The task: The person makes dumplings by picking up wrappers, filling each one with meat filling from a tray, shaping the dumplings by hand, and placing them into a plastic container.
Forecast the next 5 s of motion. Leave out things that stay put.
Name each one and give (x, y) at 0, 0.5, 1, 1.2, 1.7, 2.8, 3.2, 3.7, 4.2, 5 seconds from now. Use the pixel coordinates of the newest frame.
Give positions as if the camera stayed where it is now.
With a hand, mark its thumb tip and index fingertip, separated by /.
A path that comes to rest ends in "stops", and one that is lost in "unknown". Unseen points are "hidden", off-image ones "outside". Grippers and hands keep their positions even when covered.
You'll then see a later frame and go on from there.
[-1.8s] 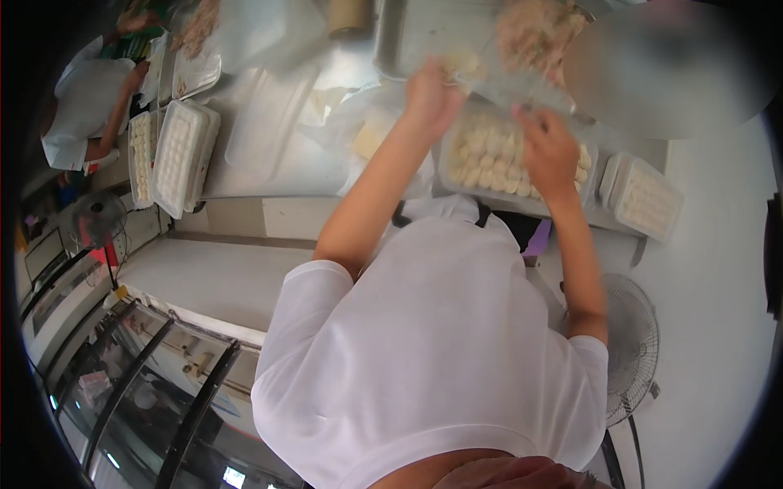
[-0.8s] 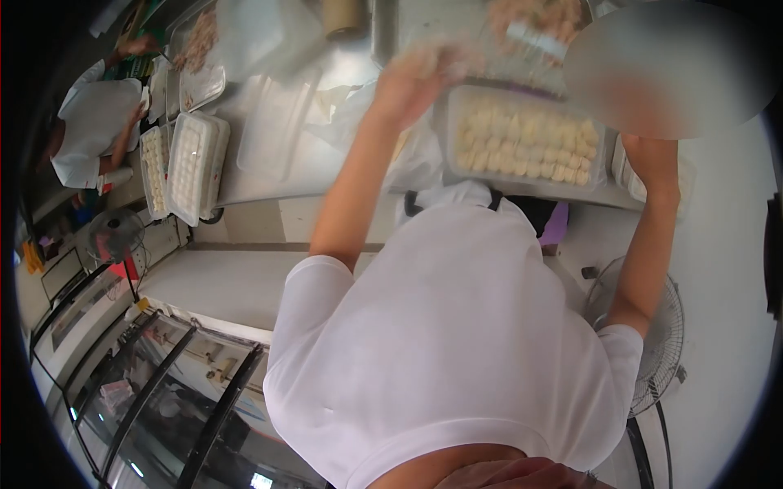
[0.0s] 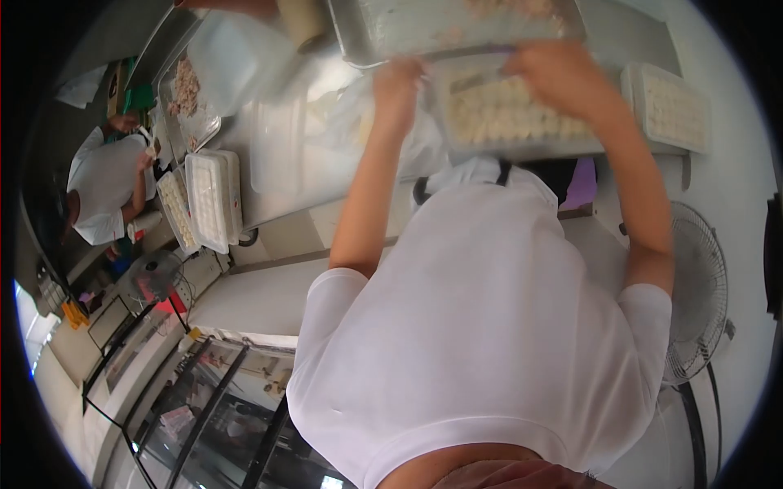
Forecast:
metal spreading knife: (483, 51) (583, 48) (612, 106) (624, 124) (655, 136) (574, 27) (538, 8) (513, 22) (479, 17) (511, 47)
yellow dumpling wrapper: (416, 71) (437, 94) (455, 99) (500, 92) (571, 99) hidden hidden hidden hidden hidden
yellow dumpling wrapper: hidden hidden hidden hidden hidden (394, 128) (394, 128) (401, 127) (372, 126) (452, 45)
left hand: (399, 52)/(413, 84) (453, 98)/(443, 74) (471, 107)/(465, 81) (512, 128)/(509, 87) (573, 123)/(584, 88) (391, 138)/(381, 133) (398, 128)/(390, 128) (395, 129)/(392, 130) (338, 124)/(341, 116) (427, 31)/(437, 18)
right hand: (529, 68)/(514, 64) (606, 52)/(599, 45) (629, 115)/(624, 109) (635, 138)/(632, 129) (663, 154)/(660, 143) (594, 35)/(581, 22) (554, 8)/outside (530, 16)/(510, 12) (491, 13)/(479, 14) (536, 57)/(524, 50)

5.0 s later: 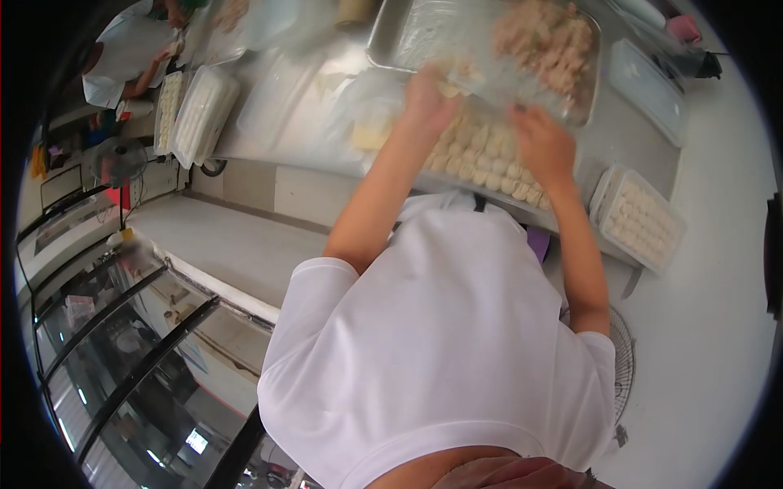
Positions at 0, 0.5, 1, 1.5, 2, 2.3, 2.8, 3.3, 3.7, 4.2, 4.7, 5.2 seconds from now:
metal spreading knife: (502, 100) (512, 108) (513, 110) (576, 102) (615, 162) (624, 178) (626, 184) (621, 153) (600, 130) (586, 129) (574, 131) (568, 98)
yellow dumpling wrapper: (453, 78) (455, 82) (456, 95) (449, 67) (480, 77) (535, 137) (557, 152) hidden hidden hidden hidden hidden
yellow dumpling wrapper: hidden hidden hidden hidden hidden (381, 134) (381, 134) (381, 134) (381, 134) (381, 134) (381, 131) (365, 119)
left hand: (438, 58)/(455, 51) (438, 78)/(455, 57) (475, 100)/(467, 80) (430, 40)/(448, 51) (495, 67)/(483, 83) (540, 144)/(541, 136) (555, 162)/(560, 144) (463, 108)/(470, 96) (383, 138)/(376, 132) (382, 136)/(375, 133) (381, 135)/(373, 132) (352, 103)/(349, 105)
right hand: (520, 118)/(512, 108) (537, 122)/(528, 106) (542, 124)/(532, 116) (600, 129)/(598, 110) (618, 174)/(622, 160) (623, 191)/(628, 178) (624, 197)/(630, 184) (617, 176)/(617, 169) (604, 146)/(601, 140) (589, 143)/(584, 136) (582, 142)/(578, 134) (580, 113)/(573, 98)

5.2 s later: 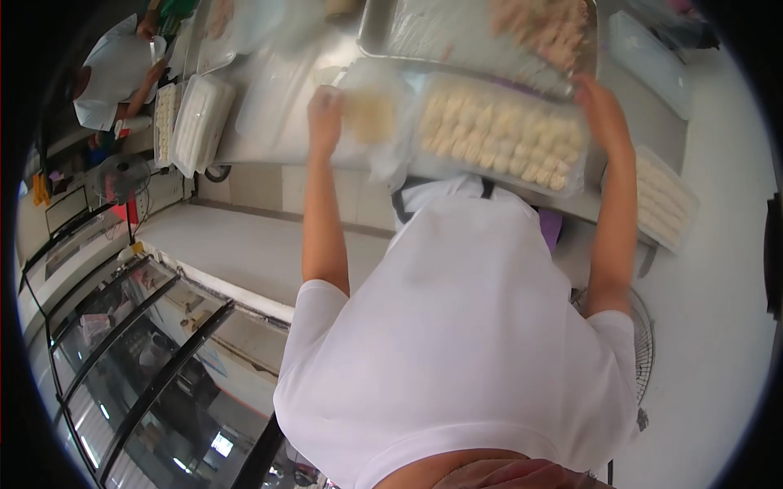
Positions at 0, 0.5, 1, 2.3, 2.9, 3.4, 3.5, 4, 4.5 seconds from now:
metal spreading knife: (570, 73) (533, 39) (514, 40) (510, 59) (512, 72) (513, 74) (505, 79) (584, 47) (610, 101)
yellow dumpling wrapper: (362, 110) (329, 96) (356, 99) (386, 88) (440, 35) (451, 45) (441, 60) (455, 52) (477, 42)
left hand: (348, 95)/(346, 98) (321, 103)/(326, 93) (344, 98)/(353, 79) (364, 87)/(377, 73) (415, 21)/(439, 19) (463, 70)/(458, 30) (466, 68)/(461, 43) (476, 47)/(474, 56) (459, 17)/(479, 27)
right hand: (583, 88)/(575, 73) (550, 52)/(536, 40) (518, 44)/(509, 41) (530, 63)/(517, 58) (544, 87)/(529, 69) (545, 87)/(529, 70) (541, 92)/(522, 75) (626, 82)/(608, 60) (626, 127)/(622, 109)

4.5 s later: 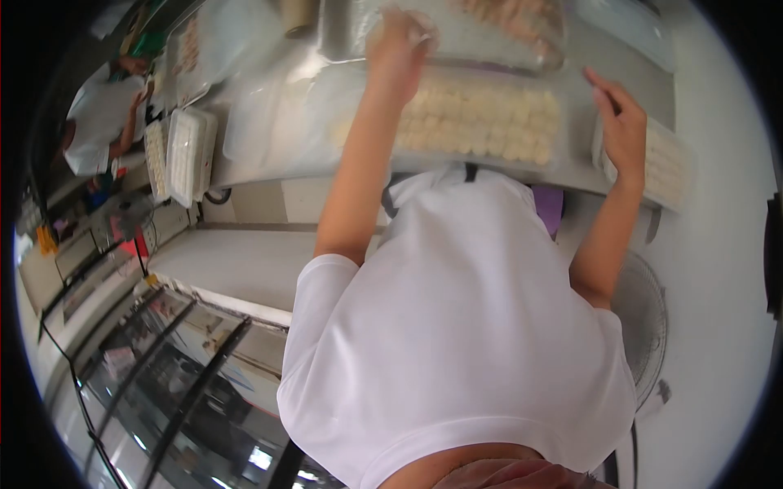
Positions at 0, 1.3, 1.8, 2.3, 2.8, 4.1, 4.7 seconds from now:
metal spreading knife: (575, 62) (593, 91) (573, 73) (555, 76) (577, 66) (527, 43) (545, 41)
yellow dumpling wrapper: (414, 32) (501, 88) hidden hidden hidden hidden hidden
yellow dumpling wrapper: hidden (352, 124) (352, 124) (353, 122) (324, 112) (340, 109) (346, 116)
left hand: (400, 10)/(423, 14) (504, 102)/(511, 84) (361, 127)/(349, 120) (358, 128)/(352, 127) (298, 105)/(299, 103) (350, 123)/(346, 116) (348, 128)/(345, 125)
right hand: (597, 86)/(590, 68) (604, 112)/(601, 95) (584, 91)/(581, 75) (569, 96)/(563, 80) (591, 74)/(581, 61) (533, 48)/(526, 45) (551, 49)/(544, 39)

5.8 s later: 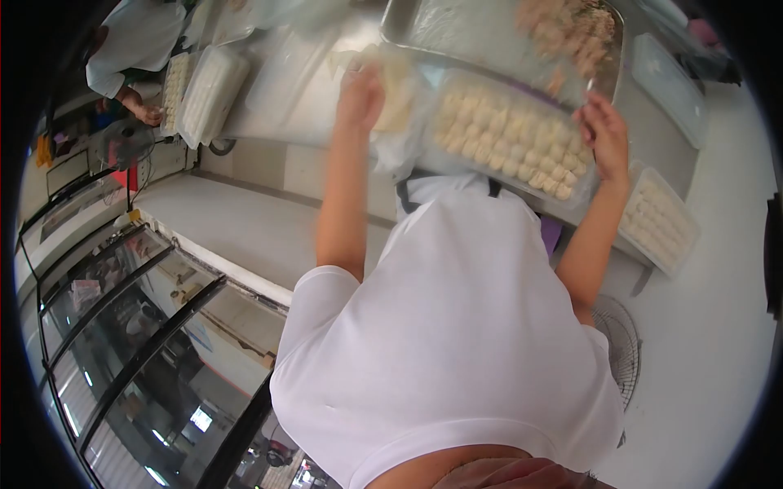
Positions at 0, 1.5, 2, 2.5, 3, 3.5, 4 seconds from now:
metal spreading knife: (587, 93) (508, 87) (600, 77) (604, 116) (726, 156) (668, 190) (647, 122)
yellow dumpling wrapper: (377, 73) (435, 74) (438, 62) (425, 47) (527, 103) (551, 119) hidden
left hand: (369, 58)/(375, 47) (461, 96)/(464, 67) (409, 29)/(448, 50) (377, 24)/(403, 24) (526, 114)/(531, 99) (552, 141)/(552, 120) (389, 106)/(380, 97)
right hand: (586, 104)/(580, 87) (535, 115)/(519, 99) (629, 113)/(622, 90) (610, 140)/(611, 124) unknown

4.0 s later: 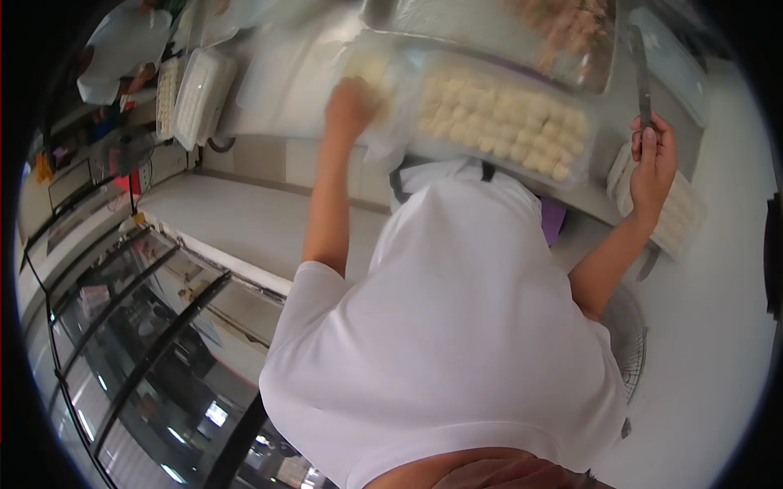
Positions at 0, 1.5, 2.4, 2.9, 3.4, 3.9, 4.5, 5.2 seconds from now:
metal spreading knife: (644, 95) (523, 49) (529, 54) (584, 90) (536, 72) (532, 53) (555, 46) (521, 72)
yellow dumpling wrapper: (369, 86) (450, 36) (457, 34) (465, 34) (462, 36) (464, 33) (461, 43) (468, 44)
left hand: (374, 94)/(365, 86) (431, 28)/(445, 19) (429, 22)/(455, 7) (432, 14)/(460, 8) (430, 12)/(462, 4) (448, 13)/(478, 1) (420, 28)/(458, 18) (433, 25)/(468, 14)
right hand: (649, 124)/(644, 107) (549, 65)/(541, 52) (549, 80)/(539, 62) (609, 94)/(602, 87) (560, 89)/(552, 74) (556, 83)/(548, 60) (572, 72)/(558, 46) (538, 94)/(533, 75)

